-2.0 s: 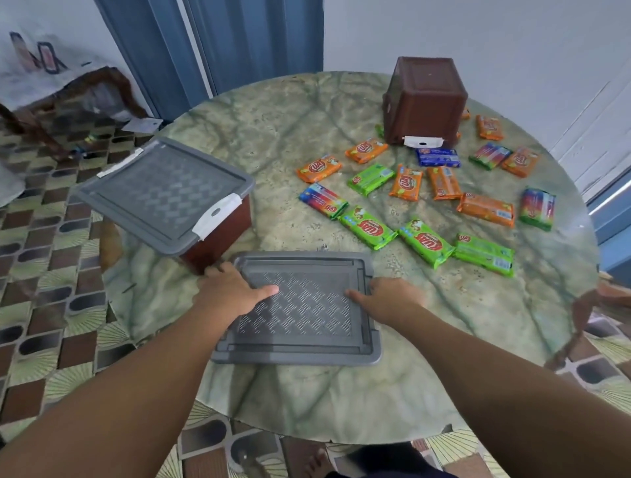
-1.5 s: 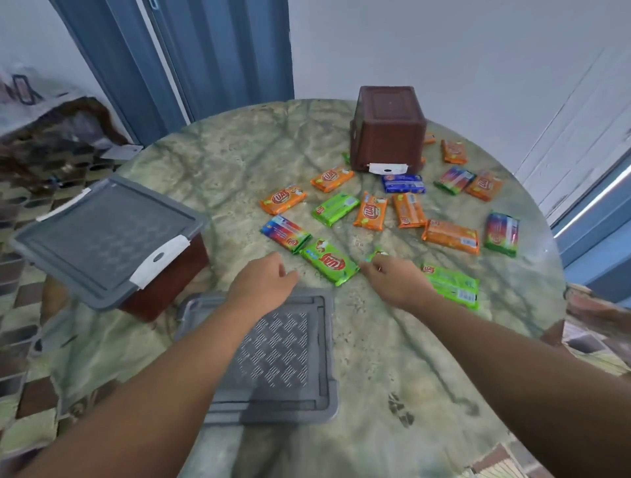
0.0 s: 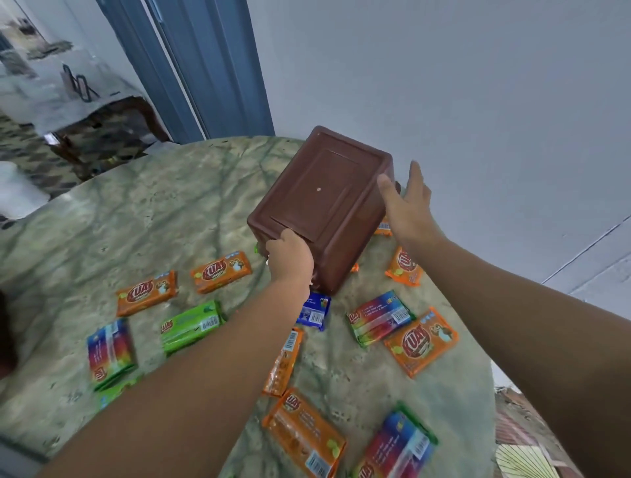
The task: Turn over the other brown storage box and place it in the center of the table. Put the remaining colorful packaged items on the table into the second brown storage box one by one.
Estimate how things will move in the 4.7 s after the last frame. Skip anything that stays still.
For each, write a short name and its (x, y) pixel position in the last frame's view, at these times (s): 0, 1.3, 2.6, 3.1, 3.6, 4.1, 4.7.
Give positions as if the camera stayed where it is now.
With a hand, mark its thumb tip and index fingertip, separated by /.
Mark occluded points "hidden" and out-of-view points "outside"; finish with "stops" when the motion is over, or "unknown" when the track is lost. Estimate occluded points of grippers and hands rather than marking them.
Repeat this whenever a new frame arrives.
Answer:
lidless brown storage box: (323, 207) outside outside outside outside outside outside
left hand: (282, 232)/(285, 240) outside outside outside outside outside outside
right hand: (383, 174)/(412, 159) (291, 433)/(247, 409) outside outside outside outside outside

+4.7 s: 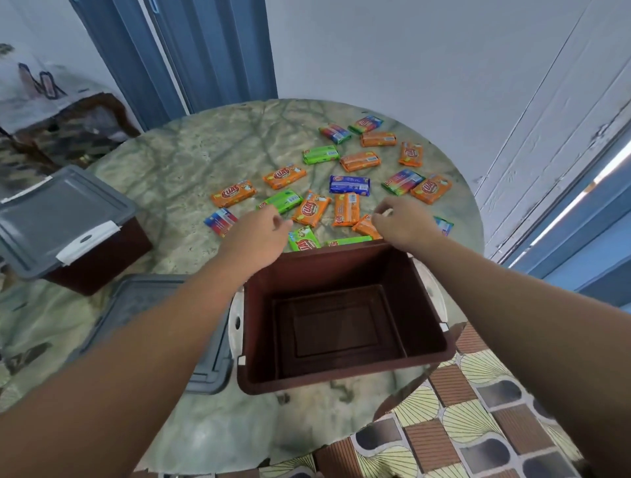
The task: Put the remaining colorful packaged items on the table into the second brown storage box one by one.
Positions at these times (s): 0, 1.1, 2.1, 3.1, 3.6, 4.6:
green Kuat packet: (304, 239) (304, 217) (318, 302) (315, 301) (312, 302) (307, 295)
green Kuat packet: (348, 241) (332, 209) (349, 301) (343, 300) stops
left hand: (291, 219)/(280, 228) (315, 241)/(298, 216) (315, 323)/(316, 281) (313, 315)/(311, 285) (309, 310)/(310, 289) (295, 291)/(289, 268)
right hand: (376, 214)/(374, 215) (325, 237)/(335, 200) (357, 314)/(340, 279) (351, 314)/(334, 279) stops

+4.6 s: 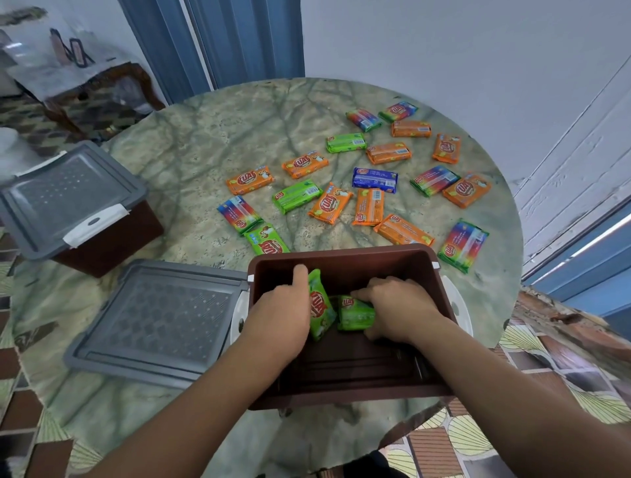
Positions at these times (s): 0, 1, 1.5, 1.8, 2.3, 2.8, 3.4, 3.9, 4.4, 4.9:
lidless brown storage box: (347, 328) (347, 328) (347, 328) (347, 328) (353, 331) (356, 324) (350, 310) stops
green Kuat packet: (318, 304) (328, 311) (329, 312) (330, 309) (313, 298) stops
green Kuat packet: (356, 312) (358, 303) (359, 309) (359, 309) (365, 300) stops
green Kuat packet: (267, 240) (267, 240) (267, 240) (267, 240) (267, 240) (267, 240) (267, 240) (267, 240) (262, 234) (273, 193)
rainbow Kuat packet: (240, 214) (240, 214) (240, 214) (240, 214) (240, 214) (240, 214) (240, 214) (244, 211) (253, 226) (252, 200)
left hand: (305, 298)/(301, 272) (303, 314)/(316, 297) (311, 312)/(319, 303) (310, 306)/(316, 303) (332, 281)/(326, 258) (328, 262)/(309, 255) (283, 210)/(281, 218) (227, 219)/(235, 211) (228, 226)/(248, 205) (254, 218)/(241, 192)
right hand: (363, 329)/(348, 285) (362, 300)/(354, 286) (353, 313)/(352, 290) (363, 320)/(343, 293) (354, 274)/(364, 242) (355, 263)/(366, 247) (323, 210)/(337, 226) (257, 238)/(278, 219) (260, 258)/(276, 223) (272, 220)/(292, 191)

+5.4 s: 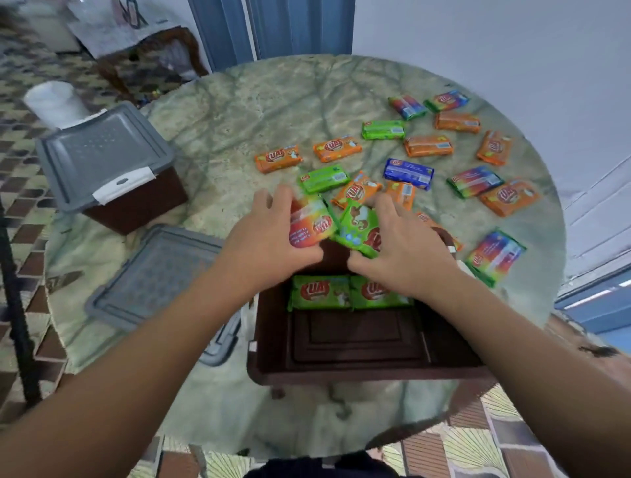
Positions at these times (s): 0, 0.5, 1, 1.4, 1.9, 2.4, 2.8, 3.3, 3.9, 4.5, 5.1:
green Kuat packet: (360, 230) (370, 307) (369, 305) (368, 305) (368, 306) (369, 305) (368, 305) (369, 305) (380, 312) (374, 323) (375, 327)
rainbow Kuat packet: (311, 222) (337, 309) (328, 314) (338, 318) (342, 324) (348, 328) (328, 329) (340, 326) stops
left hand: (322, 252)/(294, 210) (343, 326)/(331, 308) (325, 311)/(335, 292) (322, 339)/(336, 297) (339, 349)/(336, 306) (353, 338)/(347, 320) (305, 321)/(302, 298) (328, 350)/(338, 301) (331, 350)/(340, 300) (329, 346)/(343, 297) (344, 329)/(346, 300)
right hand: (350, 254)/(366, 207) (381, 330)/(368, 279) (382, 329)/(373, 285) (381, 330)/(372, 286) (380, 334)/(371, 288) (381, 335)/(371, 286) (380, 333)/(372, 285) (380, 331)/(374, 285) (375, 309)/(383, 266) (379, 348)/(375, 297) (361, 324)/(372, 299)

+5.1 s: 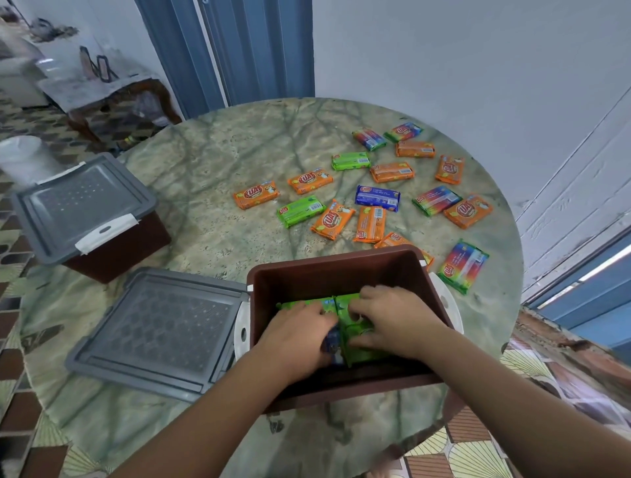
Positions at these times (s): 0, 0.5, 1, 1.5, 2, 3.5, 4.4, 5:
green Kuat packet: (363, 345) (372, 332) stops
rainbow Kuat packet: (332, 345) (312, 338) stops
orange Kuat packet: (404, 243) (404, 243) (404, 243) (404, 243) (416, 263) (318, 293) (323, 296) (320, 298)
rainbow Kuat packet: (462, 266) (462, 266) (462, 266) (461, 262) (458, 258) (353, 276) (354, 298) (353, 299)
left hand: (334, 349)/(332, 321) (320, 268)/(306, 264) (336, 260)/(317, 249) (425, 224)/(429, 224) (398, 264)/(420, 244) (311, 310)/(310, 273) (321, 282)/(321, 268) (309, 299)/(311, 285)
right hand: (349, 343)/(357, 317) (364, 266)/(363, 245) (360, 258)/(369, 242) (460, 243)/(468, 246) (441, 254)/(485, 251) (351, 300)/(354, 260) (359, 311)/(340, 269) (360, 313)/(345, 278)

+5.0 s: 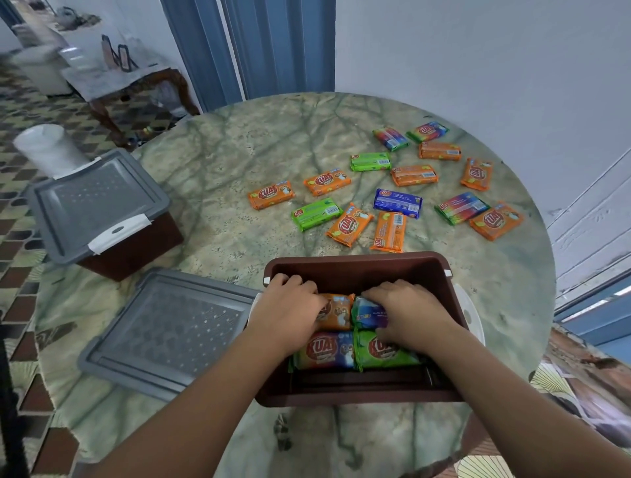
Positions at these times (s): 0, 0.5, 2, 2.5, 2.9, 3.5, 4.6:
lidless brown storage box: (363, 330) (363, 330) (363, 330) (363, 330) (363, 330) (366, 331) (365, 305)
orange Kuat packet: (334, 311) (335, 310) (337, 309) (336, 309) (336, 309) (324, 303) (324, 303)
rainbow Kuat packet: (369, 312) (369, 293) (375, 297) (371, 309) (371, 308) (386, 304) (386, 304)
left hand: (322, 312)/(325, 296) (314, 310)/(315, 306) (315, 312)/(320, 305) (316, 311)/(321, 305) (320, 312)/(321, 307) (321, 266)/(314, 255) (347, 198)/(329, 207)
right hand: (376, 329)/(361, 290) (373, 304)/(364, 287) (381, 322)/(375, 259) (367, 323)/(369, 283) (362, 319)/(361, 285) (381, 267)/(382, 247) (379, 205)/(401, 218)

